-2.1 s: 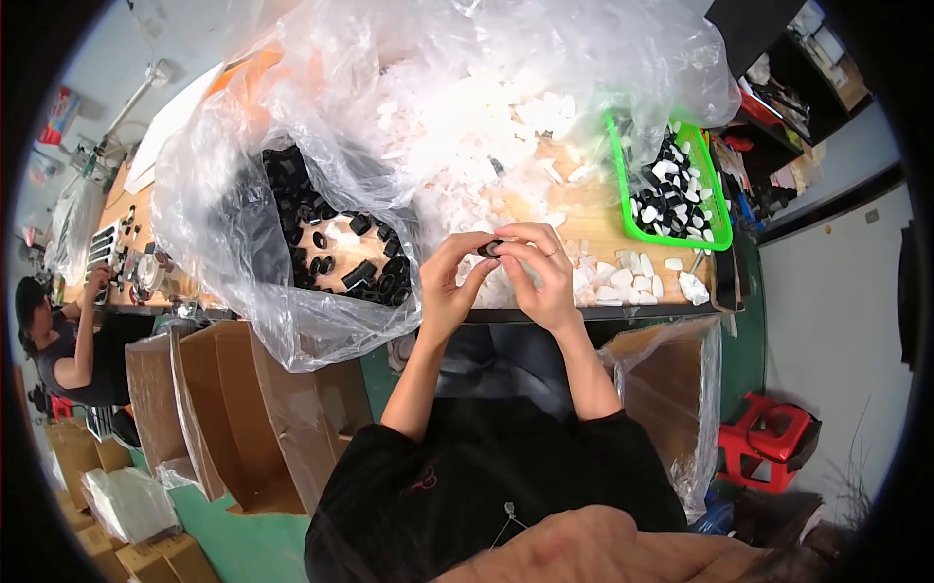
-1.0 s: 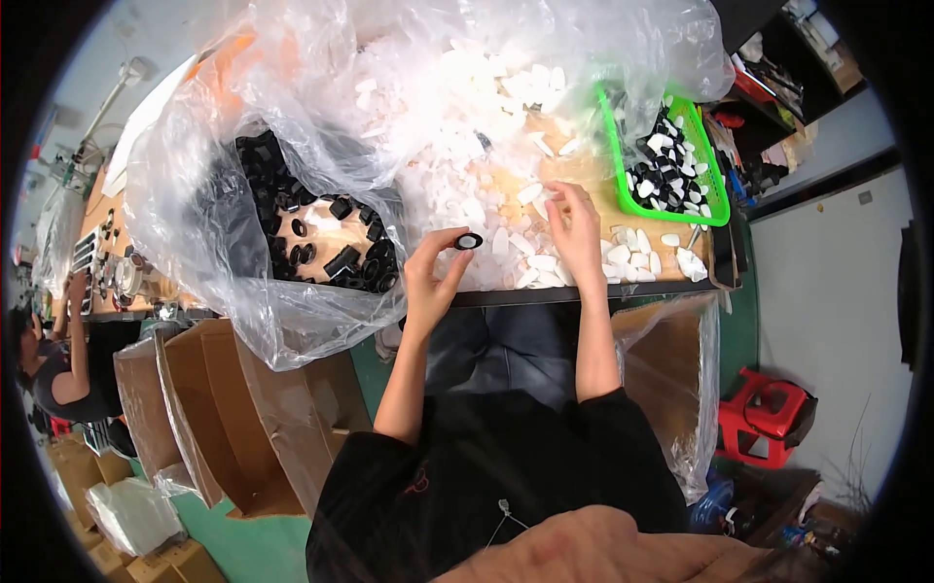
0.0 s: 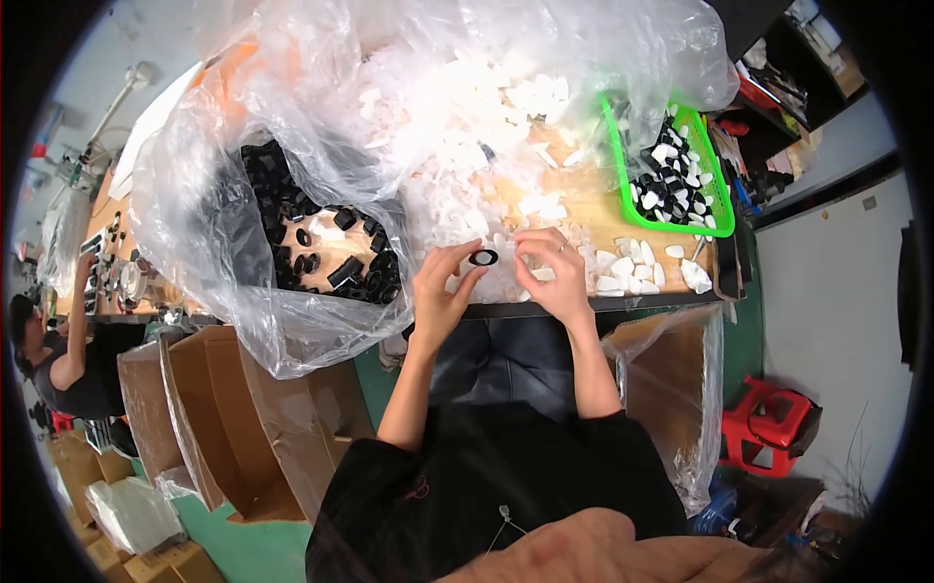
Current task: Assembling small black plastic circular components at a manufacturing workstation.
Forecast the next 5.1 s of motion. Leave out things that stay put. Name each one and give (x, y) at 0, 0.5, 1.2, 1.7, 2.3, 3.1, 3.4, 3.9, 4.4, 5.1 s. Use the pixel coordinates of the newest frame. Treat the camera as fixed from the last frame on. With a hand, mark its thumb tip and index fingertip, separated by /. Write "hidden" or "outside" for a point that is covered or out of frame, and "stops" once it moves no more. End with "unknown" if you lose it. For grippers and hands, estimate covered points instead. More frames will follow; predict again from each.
black plastic oval ring: (483, 258) (500, 266) hidden hidden hidden hidden hidden hidden hidden hidden
black plastic oval ring: hidden hidden hidden hidden hidden (436, 236) (466, 239) (493, 258) (493, 256) (504, 255)
white plastic insert: hidden hidden hidden hidden hidden hidden hidden (507, 256) (510, 263) (484, 258)
bunch of black plastic rings: (269, 172) (269, 172) (269, 172) (272, 174) (352, 221) (343, 237) stops
left hand: (481, 271)/(477, 246) (492, 274)/(493, 256) (330, 227)/(312, 212) (280, 155)/(269, 148) (379, 217)/(372, 205) (442, 242)/(435, 217) (469, 251)/(461, 224) (497, 272)/(488, 238) (485, 268)/(487, 239) (473, 264)/(461, 240)
right hand: (518, 260)/(520, 253) (503, 278)/(506, 263) (652, 207)/(660, 193) (666, 232)/(680, 214) (587, 220)/(586, 215) (536, 222)/(531, 211) (523, 206)/(520, 189) (514, 261)/(519, 249) (510, 268)/(512, 257) (506, 271)/(536, 242)

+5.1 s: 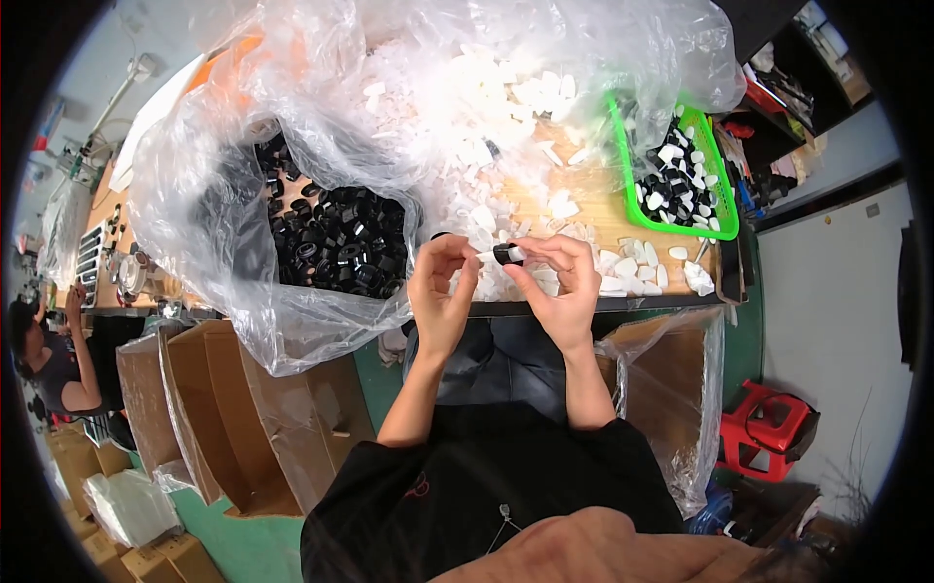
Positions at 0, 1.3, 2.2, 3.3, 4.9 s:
black plastic oval ring: (508, 254) (511, 250) (491, 268) (476, 267) (471, 268)
white plastic insert: (487, 257) (490, 261) (471, 275) hidden hidden
left hand: (476, 262)/(465, 238) (492, 266)/(487, 270) (483, 284)/(480, 271) (477, 283)/(473, 255) (469, 282)/(464, 258)
right hand: (510, 270)/(540, 241) (516, 263)/(513, 252) (492, 284)/(497, 264) (528, 249)/(523, 236) (502, 244)/(494, 237)

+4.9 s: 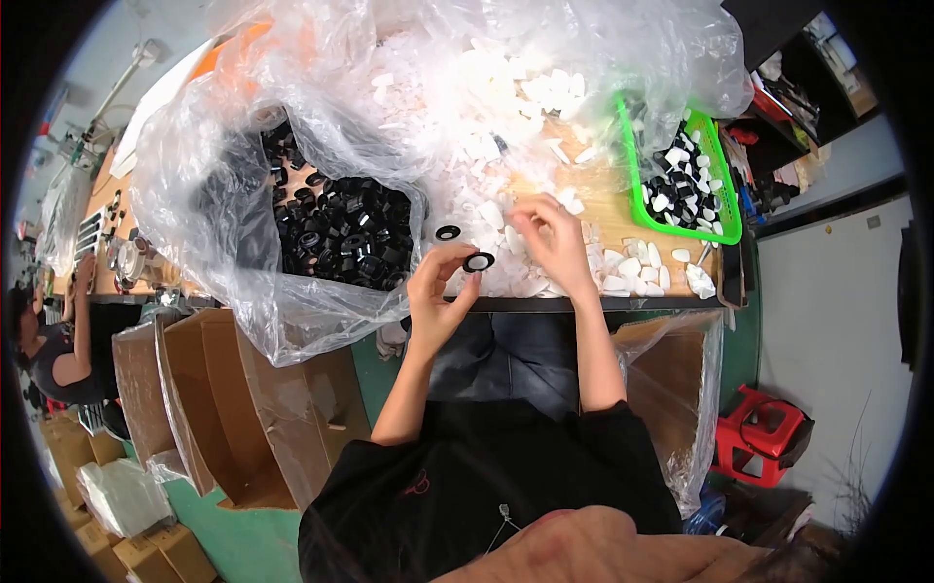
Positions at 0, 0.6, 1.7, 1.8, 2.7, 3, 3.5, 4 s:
black plastic oval ring: (479, 262) (436, 248) (494, 260) (492, 259) (498, 262) (562, 236) hidden hidden
black plastic oval ring: hidden hidden hidden hidden hidden hidden (390, 234) (500, 257)
left hand: (476, 276)/(472, 252) (438, 257)/(433, 236) (489, 273)/(492, 250) (489, 275)/(492, 250) (490, 268)/(493, 256) (444, 248)/(447, 227) (393, 244)/(388, 225) (487, 262)/(495, 245)
right hand: (511, 239)/(503, 232) (534, 208)/(531, 204) (569, 227)/(565, 218) (562, 226)/(556, 214) (498, 270)/(502, 256) (576, 250)/(581, 236) (602, 216)/(601, 208) (567, 208)/(564, 195)

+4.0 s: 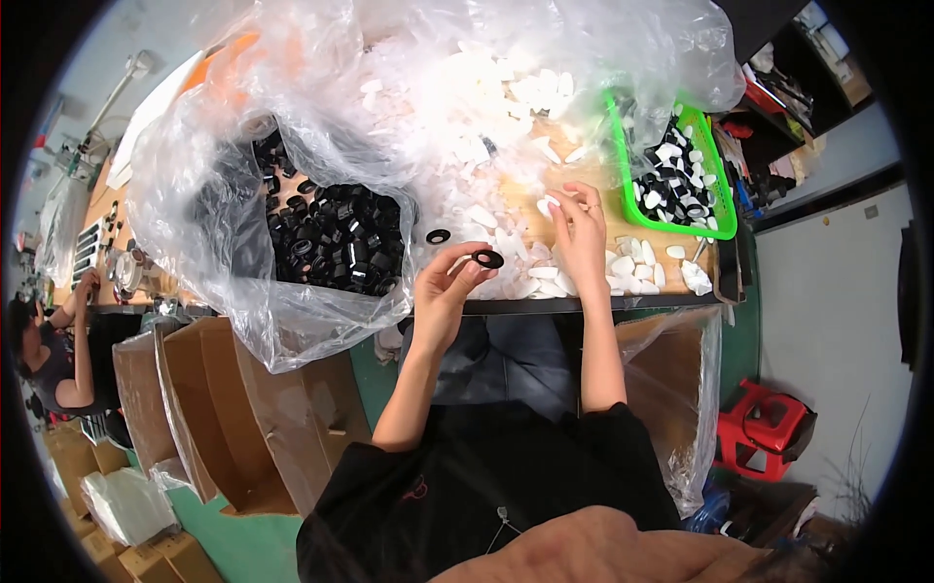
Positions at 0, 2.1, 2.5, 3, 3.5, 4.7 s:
left hand: (474, 265)/(482, 247) (474, 281)/(465, 284) (479, 286)/(475, 263) (480, 271)/(475, 247) (490, 274)/(482, 250) (483, 277)/(481, 253)
right hand: (555, 207)/(552, 194) (495, 291)/(503, 277) (523, 262)/(517, 252) (523, 221)/(515, 207) (535, 258)/(539, 251) (592, 242)/(584, 233)

